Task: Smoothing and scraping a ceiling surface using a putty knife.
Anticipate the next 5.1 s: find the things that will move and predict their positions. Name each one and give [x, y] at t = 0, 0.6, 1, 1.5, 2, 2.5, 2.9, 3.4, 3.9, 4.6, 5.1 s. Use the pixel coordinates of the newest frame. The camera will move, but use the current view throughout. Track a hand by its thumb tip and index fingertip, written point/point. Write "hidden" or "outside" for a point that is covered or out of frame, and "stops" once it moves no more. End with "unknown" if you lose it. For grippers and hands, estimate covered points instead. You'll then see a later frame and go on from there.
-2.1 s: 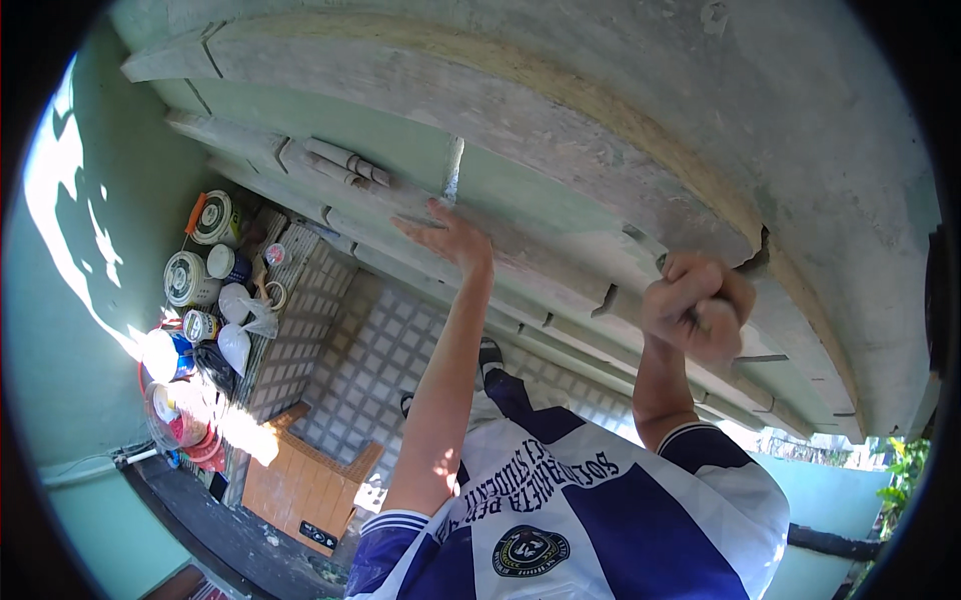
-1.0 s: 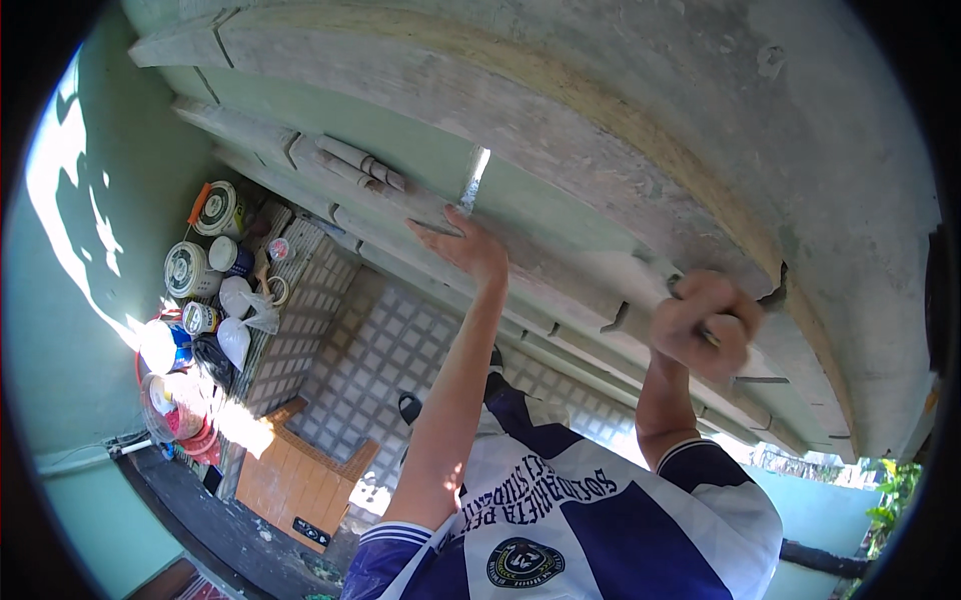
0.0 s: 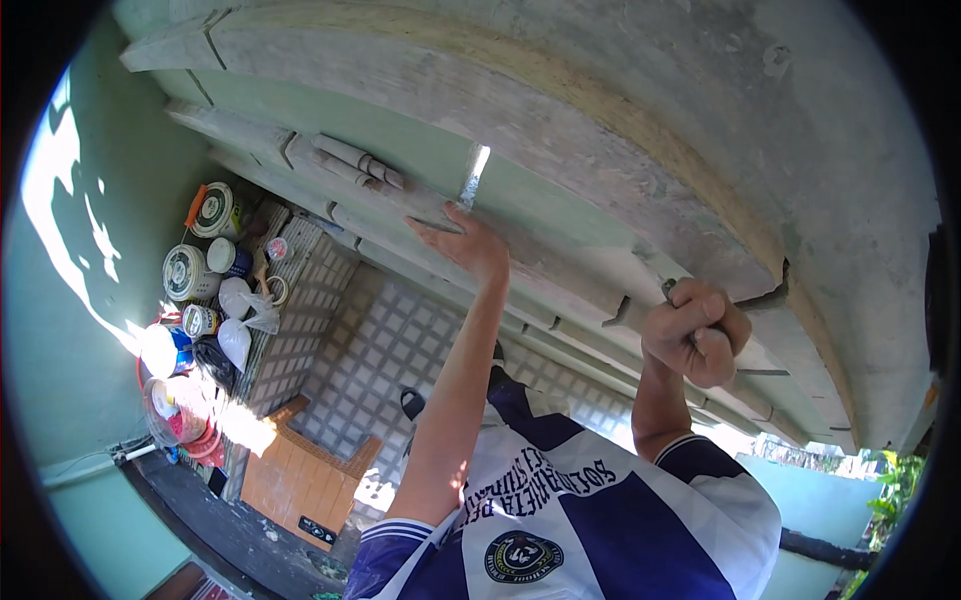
putty knife with dark handle: [670, 288] [694, 280] [669, 281] [688, 280] [687, 284] [687, 285] [681, 289] [676, 283] [687, 289] [690, 292] [676, 287]
right hand: [719, 288]/[718, 330] [733, 283]/[733, 331] [709, 271]/[708, 312] [723, 282]/[731, 325] [721, 278]/[729, 323] [709, 271]/[723, 316] [708, 284]/[719, 328] [713, 285]/[716, 327] [726, 291]/[728, 335] [711, 287]/[714, 326] [704, 281]/[712, 320]

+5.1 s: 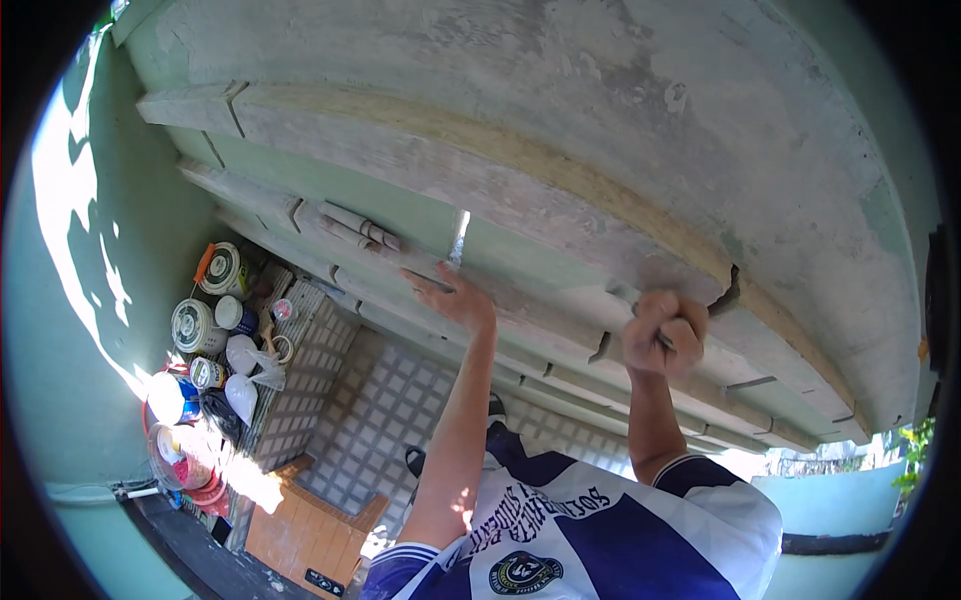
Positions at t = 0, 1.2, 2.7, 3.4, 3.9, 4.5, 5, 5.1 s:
putty knife with dark handle: [637, 307] [642, 300] [640, 314] [632, 418] [607, 457] [571, 468] [543, 466] [542, 458]
left hand: [440, 263]/[399, 271] [439, 263]/[398, 269] [439, 263]/[397, 267] [574, 350]/[608, 322] [520, 393]/[513, 356] [518, 461]/[529, 447] [518, 448]/[535, 441] [523, 438]/[545, 430]
right hand: [661, 299]/[673, 330] [659, 286]/[669, 317] [638, 316]/[649, 345] [627, 412]/[653, 404] [593, 446]/[627, 446] [566, 454]/[592, 463] [538, 487]/[554, 474] [531, 482]/[546, 465]

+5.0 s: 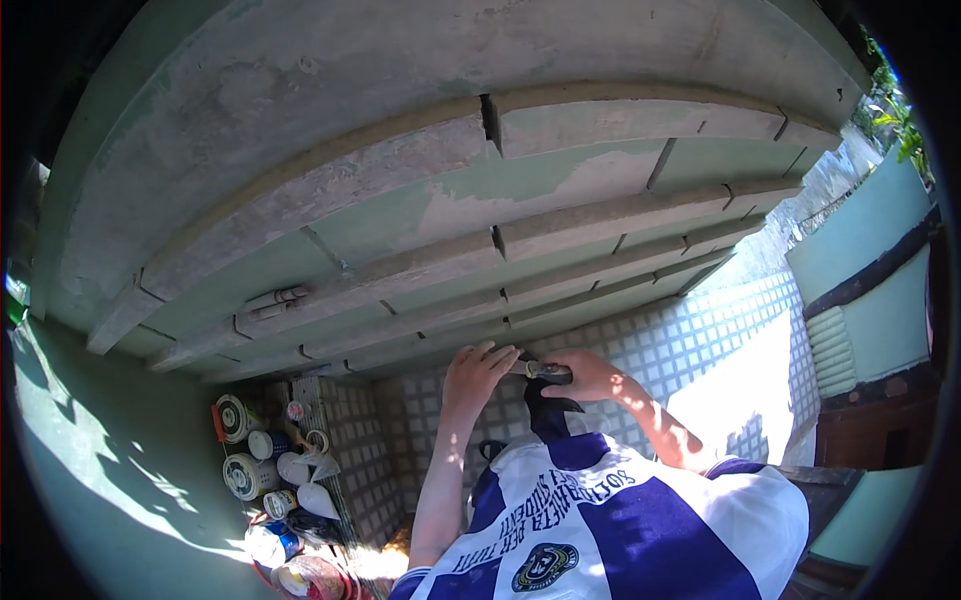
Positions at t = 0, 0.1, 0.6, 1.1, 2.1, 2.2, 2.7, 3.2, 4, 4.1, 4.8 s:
putty knife with dark handle: [535, 369] [531, 363] [571, 269] [604, 213] [569, 181] [566, 182] [576, 172] [569, 179] [572, 187] [580, 189] [573, 184]
left hand: [502, 370]/[512, 353] [499, 358]/[511, 339] [456, 339]/[442, 312] [393, 298]/[368, 310] [339, 281]/[339, 321] stops
right hand: [543, 389]/[552, 369] [535, 389]/[541, 366] [579, 295]/[595, 266] [565, 220]/[585, 204] [605, 165]/[622, 182] [605, 163]/[621, 179] [614, 149]/[632, 164] [601, 155]/[613, 175] [602, 167]/[613, 181] stops

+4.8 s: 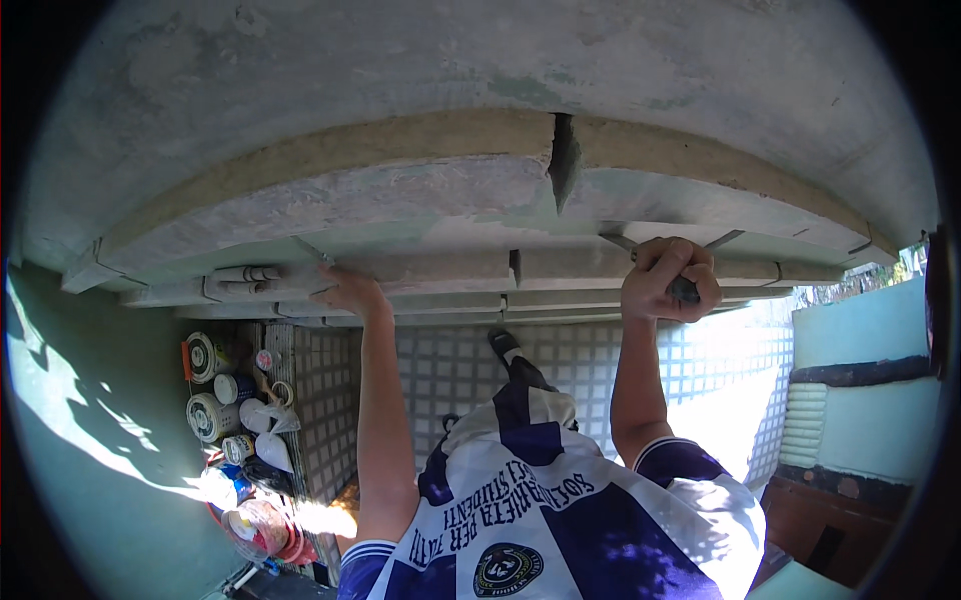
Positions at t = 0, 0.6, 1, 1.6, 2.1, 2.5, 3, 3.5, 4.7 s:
putty knife with dark handle: [635, 252] [626, 255] [629, 248] [607, 247] [624, 247] [621, 251] [618, 250] [620, 249] [614, 257]
right hand: [684, 244]/[686, 274] [667, 244]/[674, 274] [678, 250]/[684, 283] [643, 232]/[646, 253] [669, 238]/[673, 272] [662, 246]/[671, 274] [661, 236]/[668, 262] [659, 234]/[668, 256] [646, 252]/[659, 275]

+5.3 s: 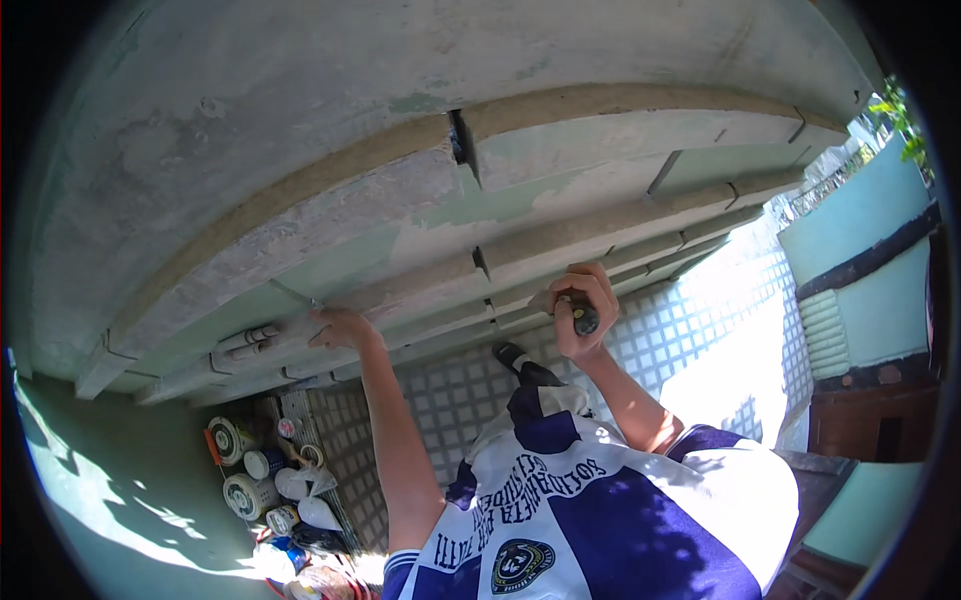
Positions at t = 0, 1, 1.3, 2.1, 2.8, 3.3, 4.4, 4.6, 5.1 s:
putty knife with dark handle: [568, 306] [594, 346] [598, 322] [569, 216] [558, 205] [556, 214] [570, 209] [559, 213] [556, 214]
left hand: [312, 311]/[314, 346] [313, 303]/[295, 343] [317, 310]/[291, 347] [319, 316]/[316, 317] [320, 318]/[323, 315] [323, 320]/[318, 322] [322, 323]/[300, 343] [328, 319]/[300, 345] [326, 319]/[309, 328]
right hand: [563, 300]/[563, 285] [603, 354]/[608, 345] [578, 311]/[590, 310] [601, 186]/[602, 220] [607, 182]/[608, 213] [590, 186]/[593, 217] [609, 183]/[609, 215] [597, 182]/[602, 215] [596, 186]/[596, 216]

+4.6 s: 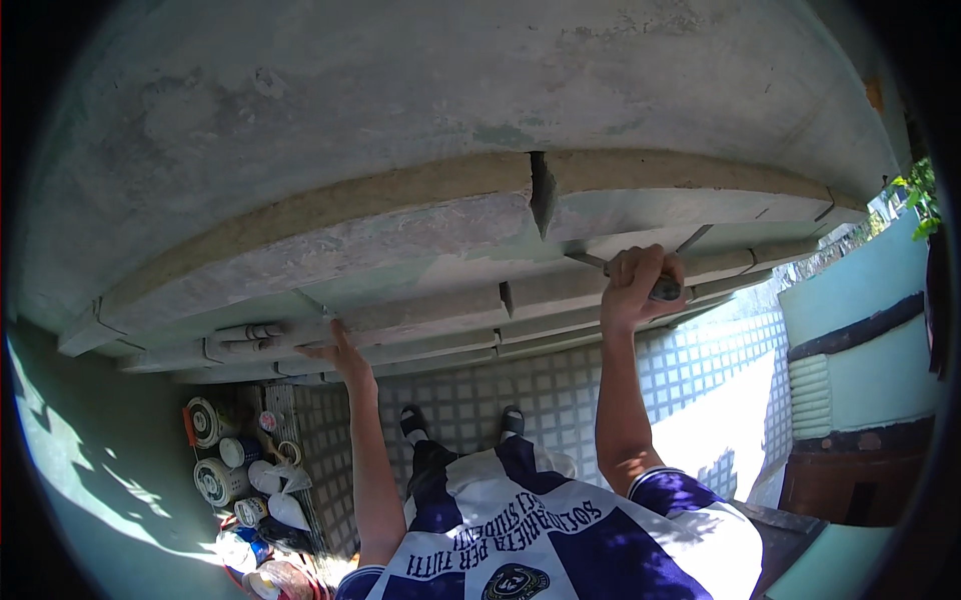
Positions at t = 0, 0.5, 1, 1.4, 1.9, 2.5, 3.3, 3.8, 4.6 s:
left hand: [334, 323]/[299, 343] [333, 323]/[312, 328] [335, 322]/[299, 345] [333, 325]/[297, 348] [327, 328]/[299, 346] [331, 326]/[295, 348] [330, 325]/[304, 336] [330, 327]/[317, 326] [332, 325]/[294, 348]
right hand: [650, 244]/[648, 277] [647, 247]/[641, 276] [640, 240]/[633, 270] [668, 260]/[661, 287] [650, 246]/[643, 275] [662, 262]/[653, 293] [656, 261]/[647, 293] [645, 250]/[637, 278] [626, 248]/[620, 277]

